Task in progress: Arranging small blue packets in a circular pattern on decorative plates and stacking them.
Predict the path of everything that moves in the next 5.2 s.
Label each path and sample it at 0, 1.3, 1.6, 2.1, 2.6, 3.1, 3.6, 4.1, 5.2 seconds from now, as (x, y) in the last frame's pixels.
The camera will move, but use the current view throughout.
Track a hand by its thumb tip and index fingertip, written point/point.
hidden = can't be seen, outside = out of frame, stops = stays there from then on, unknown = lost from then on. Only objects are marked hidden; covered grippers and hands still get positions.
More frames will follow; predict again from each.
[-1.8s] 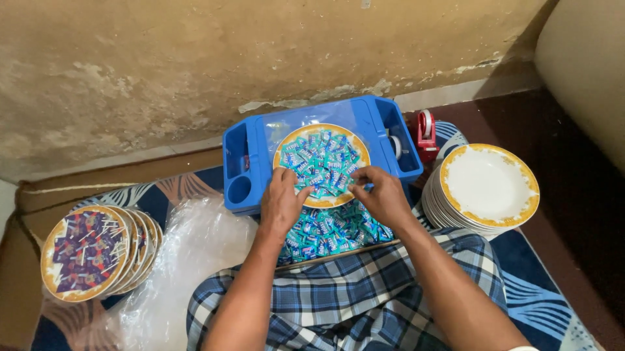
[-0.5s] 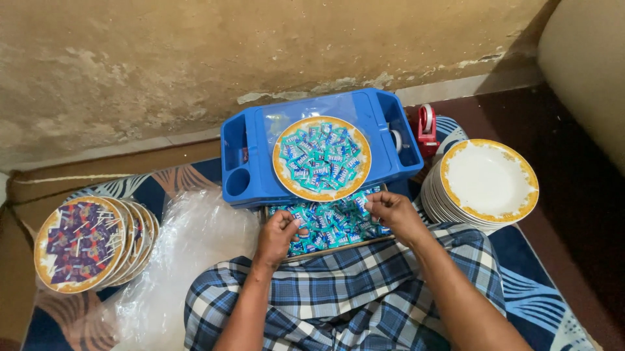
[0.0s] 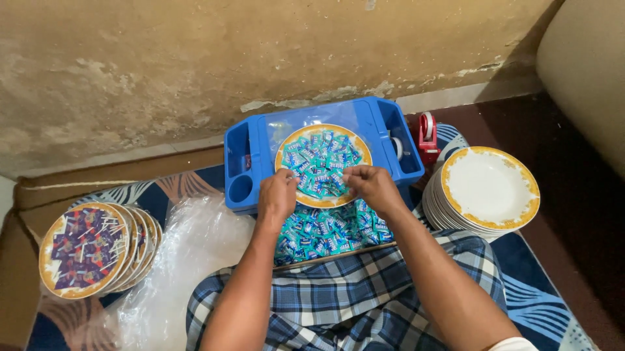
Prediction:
small blue-green candy packet: hidden (301, 231) (301, 229) (306, 175) hidden hidden hidden hidden hidden
small blue-green candy packet: hidden (368, 224) (361, 204) (344, 174) hidden hidden hidden hidden hidden
small blue-green candy packet: hidden hidden hidden hidden hidden hidden (303, 233) (291, 190) hidden
small blue-green candy packet: hidden hidden hidden hidden hidden hidden (365, 205) (358, 180) hidden
left hand: (298, 180)/(292, 177) (300, 229)/(303, 229) (297, 227)/(300, 227) (306, 174)/(304, 173) (305, 244)/(299, 235) (311, 253)/(309, 250) (302, 227)/(304, 226) (297, 187)/(297, 187) (313, 181)/(307, 167)
right hand: (345, 178)/(344, 174) (369, 228)/(367, 225) (369, 208)/(367, 207) (349, 176)/(348, 170) (375, 232)/(373, 224) (371, 233)/(368, 231) (372, 202)/(369, 204) (361, 182)/(363, 180) (326, 184)/(334, 162)

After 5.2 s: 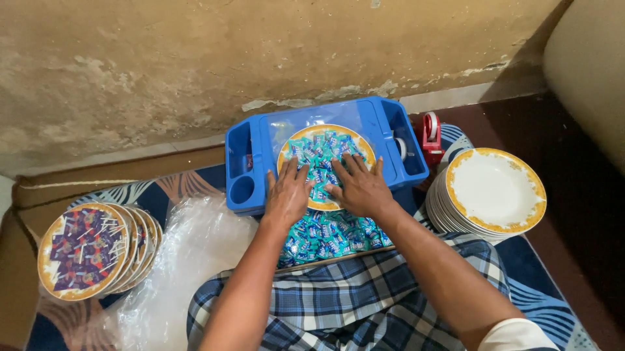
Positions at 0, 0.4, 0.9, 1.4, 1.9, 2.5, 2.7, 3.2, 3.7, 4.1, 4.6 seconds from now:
small blue-green candy packet: hidden hidden hidden hidden hidden hidden (304, 233) (307, 226) (286, 168) hidden hidden
small blue-green candy packet: hidden hidden hidden hidden hidden (371, 225) (367, 222) (363, 205) (361, 173) hidden hidden
left hand: (312, 181)/(307, 167) (318, 195)/(317, 181) (323, 199)/(322, 181) (310, 224)/(302, 229) (309, 253)/(311, 252) (303, 242)/(304, 244) (301, 234)/(304, 230) (304, 225)/(303, 223) (287, 177)/(286, 177) (306, 253)/(303, 238) (306, 239)/(304, 232)
right hand: (326, 184)/(334, 161) (329, 196)/(332, 172) (327, 200)/(330, 177) (369, 214)/(371, 211) (365, 237)/(361, 234) (370, 228)/(365, 224) (373, 220)/(370, 214) (371, 206)/(372, 202) (357, 175)/(358, 173) (362, 234)/(360, 218) (369, 218)/(370, 211)

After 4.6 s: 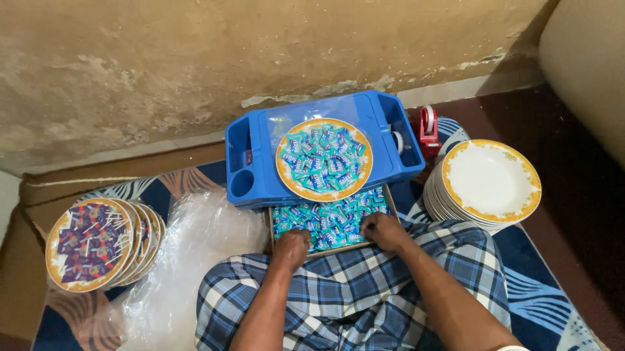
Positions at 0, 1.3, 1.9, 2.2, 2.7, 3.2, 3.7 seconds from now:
small blue-green candy packet: hidden hidden hidden (371, 213) (366, 202) hidden hidden
left hand: (308, 235)/(305, 229) (281, 187)/(283, 191) (309, 240)/(306, 234) (303, 225)/(302, 222) (308, 224)/(310, 219) (292, 197)/(289, 201) (304, 242)/(302, 234)
right hand: (370, 214)/(370, 207) (370, 192)/(368, 190) (371, 230)/(369, 224) (374, 212)/(373, 214) (375, 195)/(372, 197) (364, 197)/(364, 199) (374, 231)/(370, 223)

